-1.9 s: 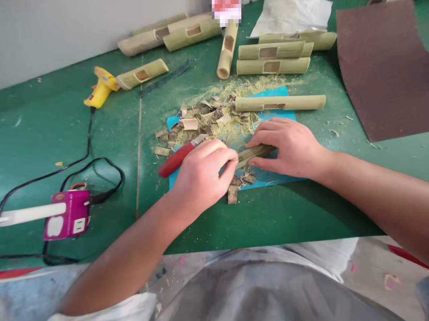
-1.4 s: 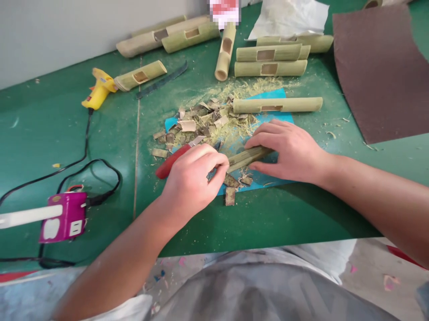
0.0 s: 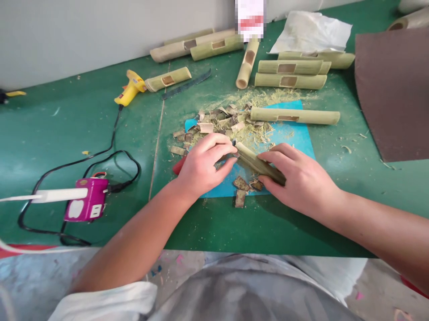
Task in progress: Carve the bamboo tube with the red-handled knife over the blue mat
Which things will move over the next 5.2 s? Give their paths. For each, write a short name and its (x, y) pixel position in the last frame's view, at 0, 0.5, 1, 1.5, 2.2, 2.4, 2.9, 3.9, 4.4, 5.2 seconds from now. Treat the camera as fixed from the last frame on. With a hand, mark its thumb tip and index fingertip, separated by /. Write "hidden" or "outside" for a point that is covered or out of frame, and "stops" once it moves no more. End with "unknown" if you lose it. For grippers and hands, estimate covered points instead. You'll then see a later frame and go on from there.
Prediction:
green bamboo tube: (260, 165) (258, 166) (258, 167) (258, 166) (260, 167) (261, 183) stops
small folded piece of brown sandpaper: (227, 158) (228, 157) (230, 162) (228, 156) (241, 163) (253, 164) (256, 167) (254, 167) stops
left hand: (234, 155)/(237, 153) (238, 155)/(237, 154) (241, 157)/(240, 158) (242, 155)/(240, 156) (245, 160)/(247, 162) (251, 174)/(254, 170) (255, 175)/(258, 174) (256, 171)/(255, 164) (256, 171)/(253, 172) (254, 172)/(255, 168)
right hand: (267, 175)/(259, 167) (264, 176)/(256, 164) (265, 175)/(257, 164) (265, 175)/(257, 164) (259, 174)/(259, 159) (258, 175)/(257, 167) (260, 178)/(254, 169) (259, 172)/(251, 172) (262, 171)/(249, 172) (262, 172)/(265, 183)

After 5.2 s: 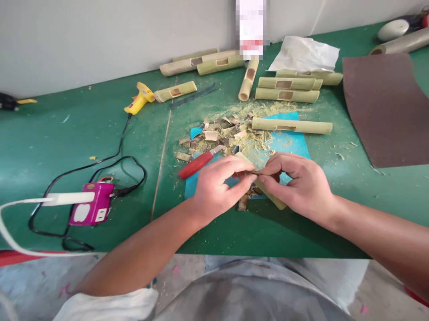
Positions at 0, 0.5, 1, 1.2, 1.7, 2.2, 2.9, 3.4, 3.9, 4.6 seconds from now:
green bamboo tube: (263, 185) (263, 185) (263, 185) (263, 185) (258, 175) (262, 171) stops
small folded piece of brown sandpaper: (255, 173) (256, 176) (257, 175) (256, 175) (224, 159) (228, 160) (233, 167) hidden hidden hidden
left hand: (256, 177)/(257, 173) (254, 180)/(253, 181) (258, 180)/(257, 180) (257, 180)/(257, 179) (232, 156)/(232, 159) (236, 154)/(239, 159) (237, 158)/(239, 165) stops
right hand: (264, 176)/(267, 186) (259, 180)/(259, 183) (264, 177)/(262, 184) (265, 175)/(261, 179) (265, 183)/(263, 178) (265, 178)/(262, 170) (264, 180)/(261, 175) stops

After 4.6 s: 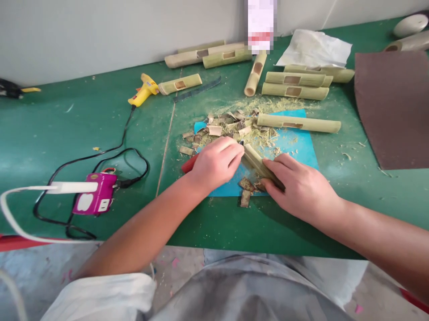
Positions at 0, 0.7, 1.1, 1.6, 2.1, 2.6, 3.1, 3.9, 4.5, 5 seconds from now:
left hand: (244, 157)/(244, 163) (252, 164)/(251, 170) (254, 166)/(252, 171) (253, 165)/(252, 170) (252, 163)/(251, 168) (243, 153)/(245, 158) (249, 156)/(249, 160) (245, 150)/(248, 153) (255, 165)/(254, 169) (259, 170)/(256, 175)

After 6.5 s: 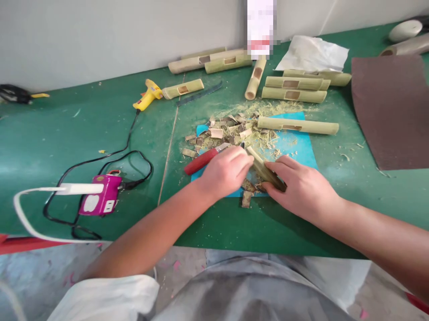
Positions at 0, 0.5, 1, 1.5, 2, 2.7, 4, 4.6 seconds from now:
green bamboo tube: (267, 171) (266, 170) (274, 162) (269, 168) stops
small folded piece of brown sandpaper: hidden hidden (232, 158) (238, 175) (241, 173) (246, 171) (238, 169) (240, 173)
left hand: (249, 158)/(249, 164) (246, 152)/(249, 152) (242, 155)/(247, 155) (249, 174)/(252, 173) (247, 177)/(253, 177) (252, 172)/(263, 166) (248, 165)/(248, 172) (251, 165)/(252, 169)
right hand: (268, 180)/(268, 178) (268, 179)/(266, 170) (285, 168)/(275, 160) (269, 173)/(264, 164) (269, 174)/(264, 167) (267, 170)/(264, 166) stops

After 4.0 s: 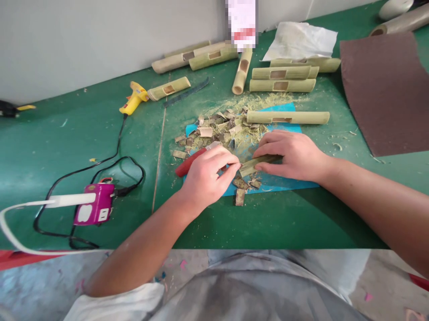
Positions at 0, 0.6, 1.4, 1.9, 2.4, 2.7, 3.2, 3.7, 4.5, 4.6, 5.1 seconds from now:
green bamboo tube: (260, 162) (261, 162) (261, 161) (261, 162) (258, 162) (259, 163) (259, 162) (260, 162) (268, 156) (267, 157) (259, 165)
small folded piece of brown sandpaper: (228, 168) (230, 171) (229, 176) hidden hidden hidden hidden hidden (232, 169) (229, 167) (225, 159)
left hand: (238, 163)/(239, 169) (241, 162)/(243, 167) (238, 166)/(239, 173) (244, 165)/(241, 176) (241, 163)/(237, 174) (243, 165)/(239, 176) (242, 166)/(240, 175) (245, 164)/(243, 173) (241, 162)/(244, 164) (238, 160)/(241, 161) (231, 151)/(237, 150)
right hand: (257, 165)/(256, 161) (257, 165)/(256, 161) (257, 165)/(256, 161) (257, 165)/(256, 160) (257, 165)/(257, 161) (256, 166)/(256, 160) (257, 166)/(256, 160) (257, 165)/(256, 161) (278, 157)/(274, 151) (275, 159)/(273, 155) (263, 171)/(266, 167)

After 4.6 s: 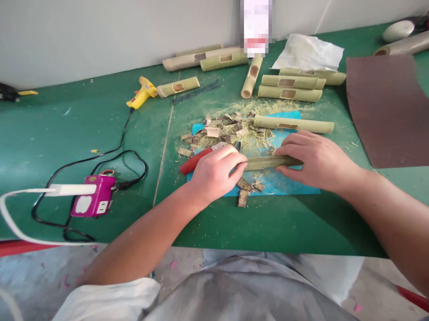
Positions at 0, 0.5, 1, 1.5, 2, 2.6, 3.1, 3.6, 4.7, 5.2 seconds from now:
green bamboo tube: (271, 161) (264, 169) (263, 168) (263, 171) (264, 171) (263, 171) (267, 172) (260, 166) stops
small folded piece of brown sandpaper: (235, 169) (231, 160) (234, 162) (234, 160) (237, 160) (236, 157) (256, 166) (264, 173) (260, 174) (256, 171)
left hand: (244, 162)/(246, 163) (237, 153)/(243, 153) (243, 155)/(246, 155) (242, 155)/(246, 154) (246, 163)/(247, 156) (242, 157)/(248, 153) (251, 167)/(265, 156) (254, 176)/(269, 168) (257, 172)/(258, 174) (251, 165)/(246, 171)
right hand: (280, 164)/(277, 160) (267, 174)/(269, 171) (267, 172)/(267, 170) (268, 184)/(267, 173) (268, 182)/(268, 175) (269, 183)/(267, 174) (263, 177)/(261, 170) (266, 177)/(264, 179) (257, 186)/(261, 177) (267, 175)/(263, 180)

